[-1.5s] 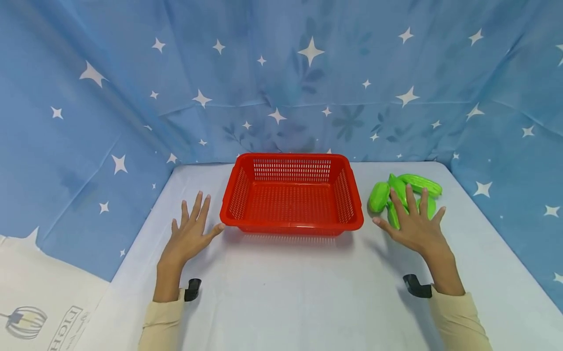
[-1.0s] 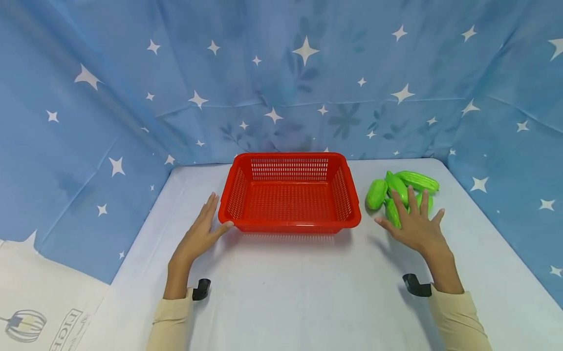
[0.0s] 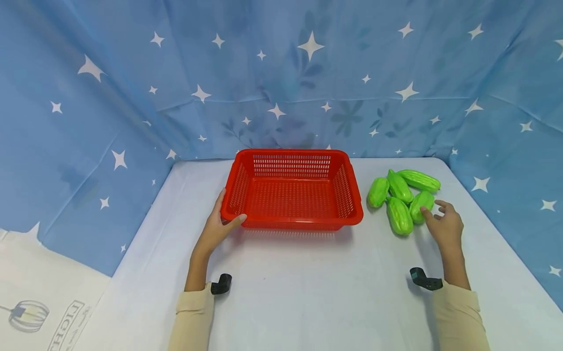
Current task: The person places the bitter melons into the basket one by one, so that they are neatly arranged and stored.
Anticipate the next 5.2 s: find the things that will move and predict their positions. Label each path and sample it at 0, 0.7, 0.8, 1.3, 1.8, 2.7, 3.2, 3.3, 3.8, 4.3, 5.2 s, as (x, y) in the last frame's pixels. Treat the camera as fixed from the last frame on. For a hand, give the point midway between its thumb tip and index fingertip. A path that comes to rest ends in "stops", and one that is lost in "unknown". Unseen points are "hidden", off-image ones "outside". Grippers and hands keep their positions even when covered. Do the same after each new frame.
green bitter melon: (421, 207) (422, 206) (422, 206) (423, 206) (431, 201) (412, 175) (364, 166) (351, 166) (302, 173) (276, 177) (261, 182)
right hand: (439, 205) (436, 206) (436, 207) (437, 209) (443, 205) (418, 179) (372, 167) (358, 167) (309, 174) (279, 181) (264, 186)

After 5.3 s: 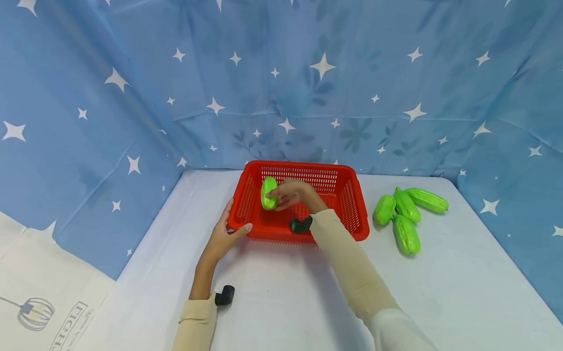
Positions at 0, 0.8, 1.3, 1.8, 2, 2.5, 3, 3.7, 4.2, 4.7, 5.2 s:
green bitter melon: (269, 193) (270, 199) (264, 199) stops
right hand: (273, 197) (274, 203) (267, 202) (266, 200) (265, 201) (266, 200) (270, 200) (286, 189) (309, 172) (356, 170) (406, 180)

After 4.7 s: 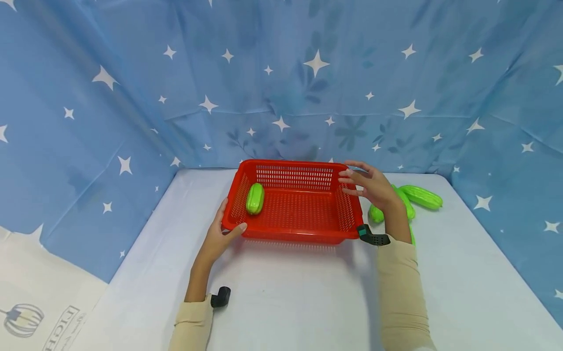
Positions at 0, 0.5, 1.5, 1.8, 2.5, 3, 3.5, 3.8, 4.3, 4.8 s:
right hand: (351, 169) (400, 178) (442, 196) (432, 197) (435, 200) (436, 202) (435, 204) (434, 206) (437, 206) (450, 201)

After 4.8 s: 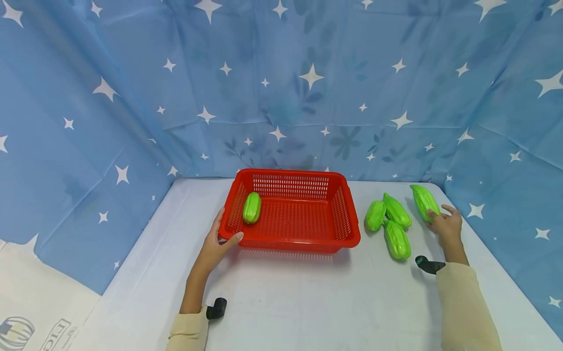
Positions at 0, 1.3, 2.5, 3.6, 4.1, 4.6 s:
green bitter melon: (426, 203) (365, 173) (314, 177) (275, 196) (274, 204) (273, 206)
right hand: (443, 208) (378, 177) (320, 185) (276, 191) (274, 198) (273, 201)

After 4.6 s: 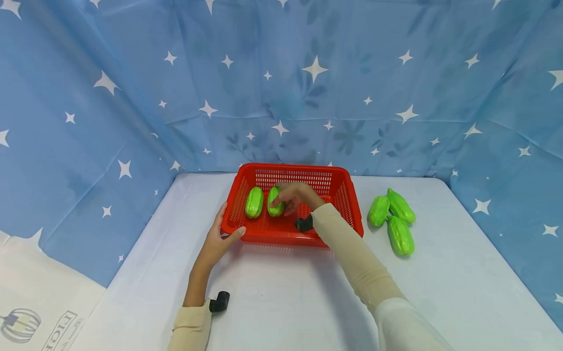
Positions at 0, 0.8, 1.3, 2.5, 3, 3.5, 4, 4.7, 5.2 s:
right hand: (275, 197) (273, 198) (272, 199) (274, 204) (280, 203) (287, 195) (291, 193) (323, 182) (373, 182)

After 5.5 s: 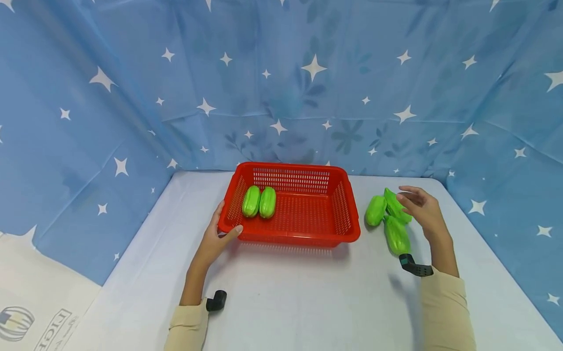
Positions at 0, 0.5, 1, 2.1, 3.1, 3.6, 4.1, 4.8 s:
green bitter melon: (396, 206) (396, 206) (396, 206) (398, 206) (399, 203) (406, 192) (404, 182) (389, 181)
right hand: (405, 192) (426, 207) (420, 214) (412, 214) (415, 211) (420, 199) (417, 191) (397, 190)

